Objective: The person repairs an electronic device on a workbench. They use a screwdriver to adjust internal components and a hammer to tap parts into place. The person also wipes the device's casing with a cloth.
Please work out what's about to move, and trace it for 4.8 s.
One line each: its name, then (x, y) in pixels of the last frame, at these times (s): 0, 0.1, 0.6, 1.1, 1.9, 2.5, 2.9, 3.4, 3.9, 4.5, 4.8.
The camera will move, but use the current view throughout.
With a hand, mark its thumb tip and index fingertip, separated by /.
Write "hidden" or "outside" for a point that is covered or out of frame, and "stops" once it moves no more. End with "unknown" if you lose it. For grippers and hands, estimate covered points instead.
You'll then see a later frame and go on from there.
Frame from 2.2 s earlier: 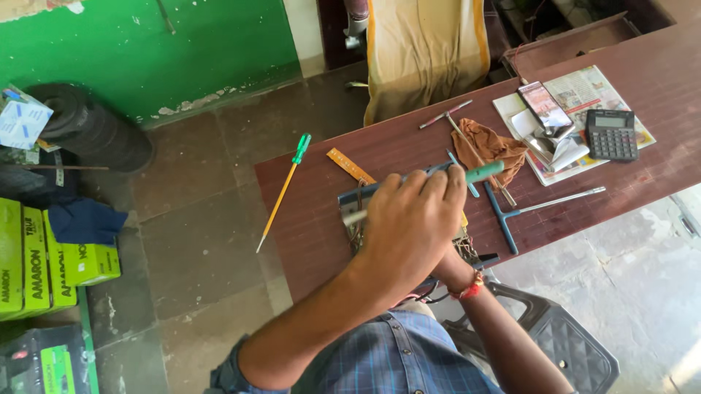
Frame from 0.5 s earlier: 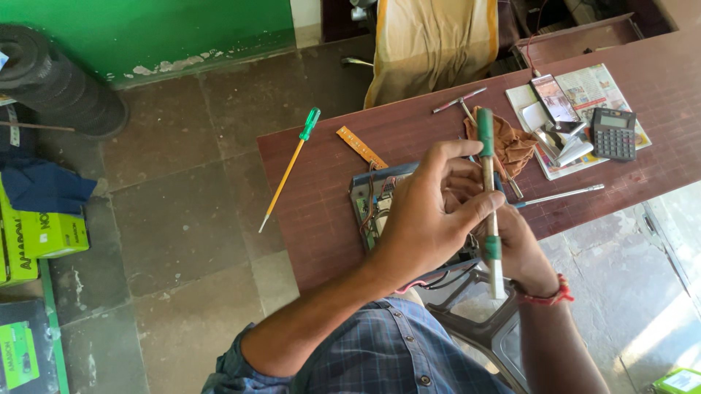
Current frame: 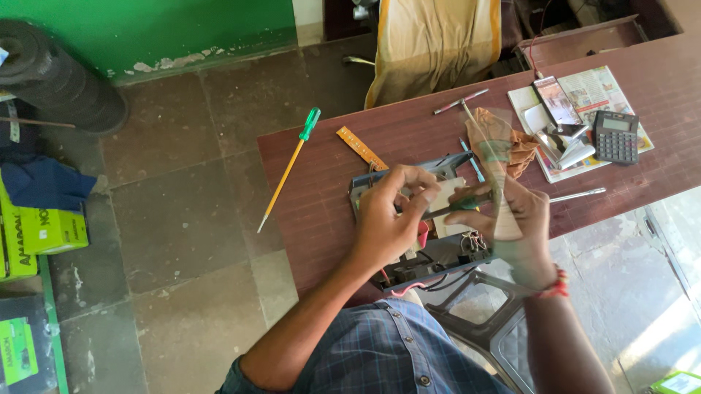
T-handle socket wrench with green grips: (495, 197) (497, 200) (481, 184) (480, 206) (434, 200) (461, 216) (479, 220) (474, 216) (462, 234) (431, 216) (446, 196)
left hand: (439, 193)/(433, 182) (438, 199)/(435, 174) (445, 206)/(453, 165) (438, 207)/(438, 174) (435, 213)/(442, 173) (443, 226)/(420, 155) (450, 229)/(441, 173) (415, 204)/(460, 207) (486, 190)/(474, 200) (450, 219)/(471, 160) (486, 164)/(478, 132)
right hand: (458, 206)/(463, 199) (445, 204)/(458, 191) (458, 204)/(452, 187) (453, 217)/(452, 196) (442, 214)/(440, 194) (438, 222)/(439, 208) (432, 219)/(435, 193) (445, 240)/(440, 220) (426, 229)/(436, 177) (421, 200)/(433, 174) (424, 187)/(431, 169)

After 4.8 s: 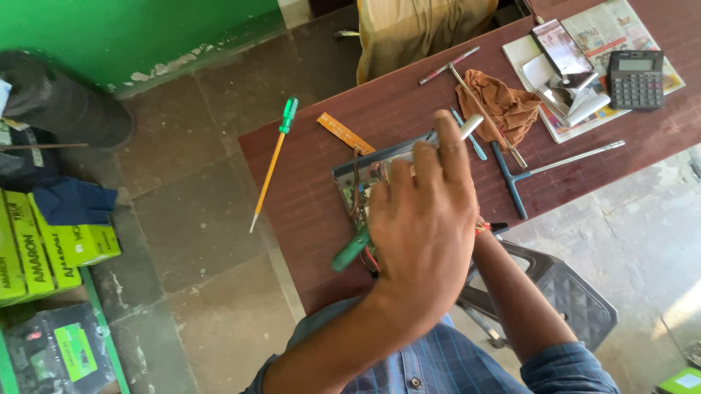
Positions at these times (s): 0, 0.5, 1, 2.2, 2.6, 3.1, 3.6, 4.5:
T-handle socket wrench with green grips: (407, 192) (406, 188) (403, 190) (447, 188) (474, 216) (474, 209) (464, 208) (434, 193)
left hand: (450, 149)/(435, 114) (504, 181)/(451, 172) (495, 214)/(445, 206) (482, 207)/(481, 192) (469, 176)/(459, 161) (449, 182)/(439, 162) (434, 183)/(419, 169) (463, 234)/(480, 209)
right hand: (415, 168)/(423, 145) (419, 168)/(419, 151) (416, 176)/(425, 155) (431, 219)/(434, 200) (431, 235)/(424, 208) (418, 229)/(420, 193) (415, 229)/(420, 188) (410, 235)/(422, 187)

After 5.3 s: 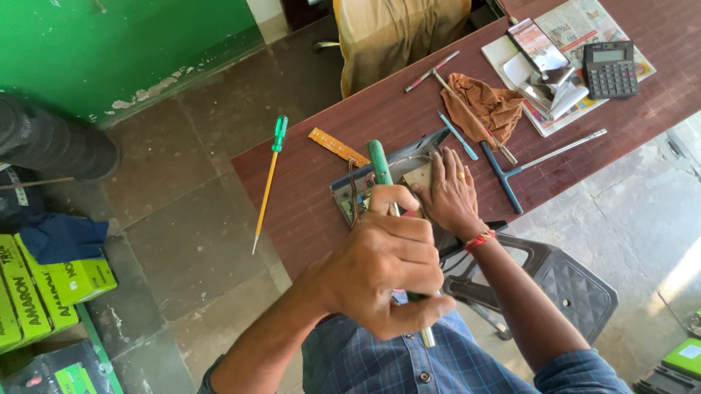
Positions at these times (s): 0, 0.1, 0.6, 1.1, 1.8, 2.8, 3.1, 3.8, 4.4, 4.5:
T-handle socket wrench with green grips: (400, 239) (413, 246) (364, 220) (403, 236) (400, 243) (419, 245) (369, 239) (287, 309) (412, 241) (474, 205)
left hand: (453, 319)/(409, 298) (454, 336)/(426, 296) (383, 274)/(349, 195) (423, 265)/(403, 198) (398, 266)/(411, 201) (410, 262)/(432, 212) (334, 292)/(383, 227) (303, 344)/(255, 285) (440, 295)/(443, 253) (504, 264)/(512, 229)
right hand: (413, 185)/(439, 151) (413, 185)/(439, 151) (412, 183)/(438, 151) (411, 184)/(438, 153) (414, 190)/(436, 157) (403, 218)/(405, 189) (445, 199)/(435, 185) (551, 58)/(543, 36) (572, 40)/(559, 37) (559, 91)/(542, 91)

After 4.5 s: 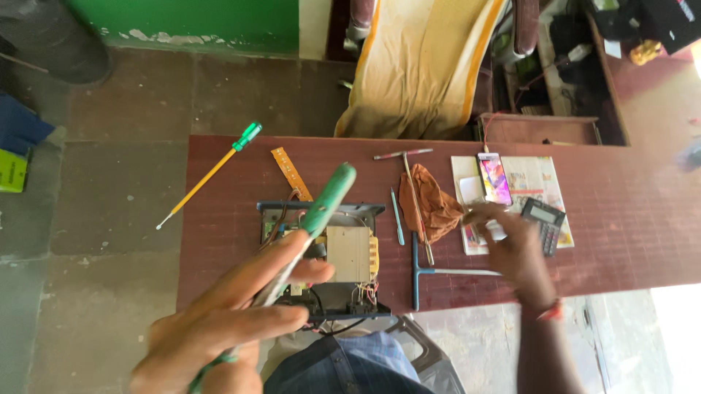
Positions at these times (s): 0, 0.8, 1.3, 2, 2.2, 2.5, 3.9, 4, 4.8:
T-handle socket wrench with green grips: (274, 287) (378, 270) (360, 260) (349, 263) (324, 280) (295, 298) (247, 332) (248, 333) (241, 340)
left hand: (261, 347)/(293, 321) (357, 325)/(388, 276) (335, 316)/(354, 295) (318, 317)/(338, 293) (307, 320)/(312, 296) (299, 313)/(270, 293) (291, 312)/(261, 294) (285, 317)/(260, 303) (285, 320)/(264, 312)
right hand: (483, 225)/(470, 218) (352, 288)/(356, 277) (344, 278)/(340, 262) (355, 259)/(349, 252) (326, 288)/(322, 282) (302, 298)/(304, 289) (390, 245)/(386, 232) (450, 203)/(445, 192) (478, 209)/(467, 201)

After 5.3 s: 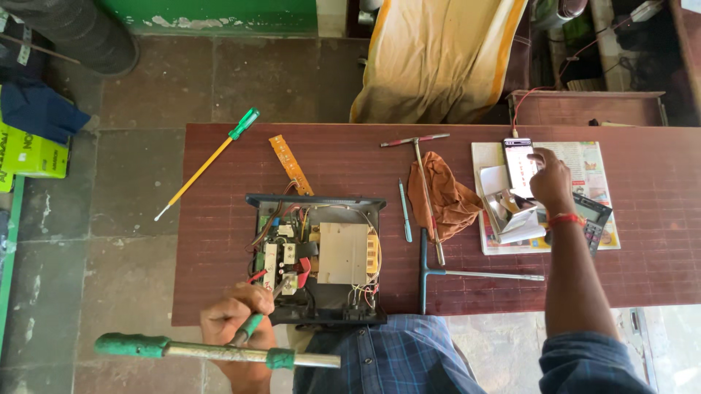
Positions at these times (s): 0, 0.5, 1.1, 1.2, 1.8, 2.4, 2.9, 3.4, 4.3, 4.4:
T-handle socket wrench with green grips: (222, 350) (228, 348) (221, 354) (227, 350) (226, 348) (242, 328) (250, 334) (246, 334) (246, 308) (248, 328)
left hand: (241, 319)/(249, 313) (235, 325)/(242, 308) (218, 330)/(256, 311) (219, 339)/(249, 310) (242, 324)/(262, 318) (238, 328)/(263, 321) (267, 316)/(280, 312) (262, 325)/(267, 306) (263, 314)/(260, 295) (263, 313)/(268, 297)
right hand: (544, 168)/(531, 149) (564, 182)/(554, 173) (553, 174)/(543, 156) (552, 176)/(542, 155) (562, 177)/(555, 168) (552, 186)/(541, 156) (560, 179)/(553, 166) (550, 188)/(535, 162) (556, 187)/(541, 161) (558, 186)/(542, 160)

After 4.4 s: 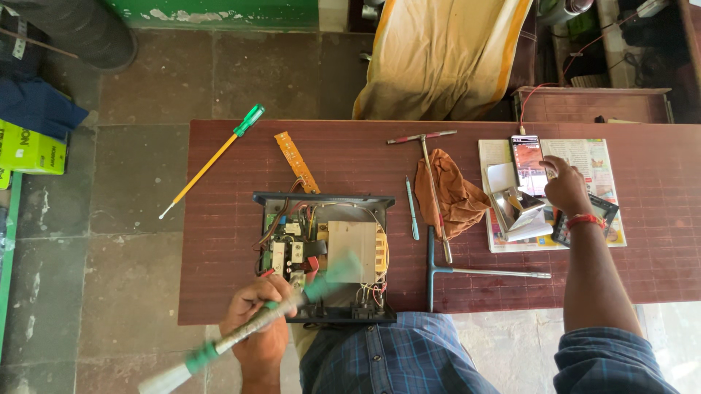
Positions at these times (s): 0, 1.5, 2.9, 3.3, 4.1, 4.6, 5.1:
T-handle socket wrench with green grips: (256, 324) (247, 337) (248, 345) (248, 341) (254, 358) (275, 377) (279, 378)
left hand: (271, 309)/(275, 294) (285, 300)/(156, 324) (259, 348)/(243, 293) (245, 338)/(241, 292) (257, 342)/(244, 302) outside/(260, 333) outside/(279, 331)
right hand: (559, 185)/(544, 159) (551, 192)/(538, 163) (556, 191)/(536, 170) (558, 192)/(540, 170) (546, 189)/(537, 176) (305, 351)/(287, 308) (306, 319)/(289, 300)

